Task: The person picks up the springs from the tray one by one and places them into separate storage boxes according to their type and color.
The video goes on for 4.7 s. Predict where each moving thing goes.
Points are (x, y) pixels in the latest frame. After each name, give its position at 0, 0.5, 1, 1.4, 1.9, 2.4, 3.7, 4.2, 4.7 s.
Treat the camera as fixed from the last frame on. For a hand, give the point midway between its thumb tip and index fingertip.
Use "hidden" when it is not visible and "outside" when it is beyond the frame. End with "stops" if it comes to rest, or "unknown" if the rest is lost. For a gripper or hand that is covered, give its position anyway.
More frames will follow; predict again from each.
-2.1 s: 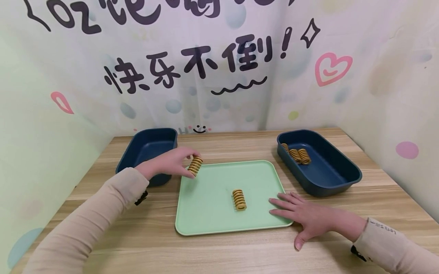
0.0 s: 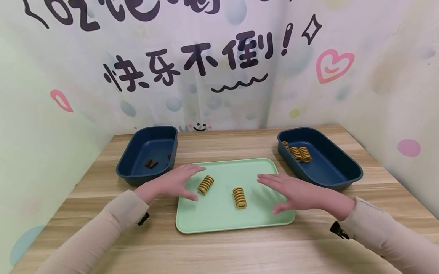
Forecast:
yellow coil spring: (239, 198) (239, 198) (239, 198) (240, 197) (242, 196) (243, 195) (271, 149) (292, 124) (303, 117)
left hand: (202, 183) (198, 225) (195, 245) stops
right hand: (264, 196) (242, 193) (235, 200) (234, 199) (237, 197) (239, 197) (267, 151) (287, 124) (297, 118)

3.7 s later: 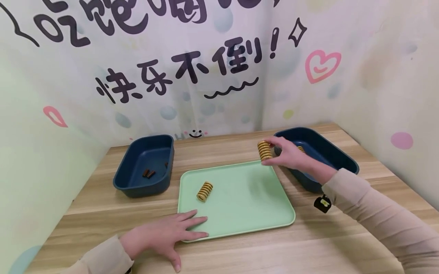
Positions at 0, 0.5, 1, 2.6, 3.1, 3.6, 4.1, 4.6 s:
yellow coil spring: (265, 151) (284, 125) (294, 117) (296, 141) (294, 143) stops
right hand: (261, 152) (280, 125) (288, 118) (293, 141) (292, 144) (292, 143) (289, 129) (265, 120)

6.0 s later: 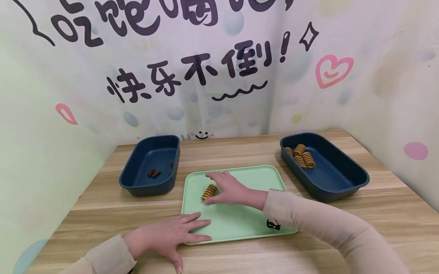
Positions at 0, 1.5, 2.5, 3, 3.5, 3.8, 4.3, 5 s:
yellow coil spring: (209, 193) (209, 195) (211, 195) (219, 185) (235, 165) (245, 158) (258, 151) (283, 137)
right hand: (205, 189) (209, 195) (209, 198) (216, 187) (233, 167) (243, 159) (256, 151) (280, 137)

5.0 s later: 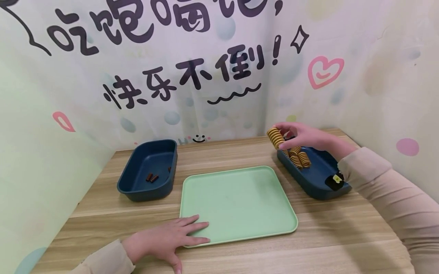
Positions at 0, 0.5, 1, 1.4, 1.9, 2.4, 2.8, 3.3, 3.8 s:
yellow coil spring: (276, 138) (291, 133) (302, 131) (305, 133) (307, 136) (310, 139) (311, 136) (308, 141) hidden
right hand: (274, 137) (288, 133) (299, 131) (302, 133) (305, 136) (308, 137) (308, 135) (305, 143) unknown

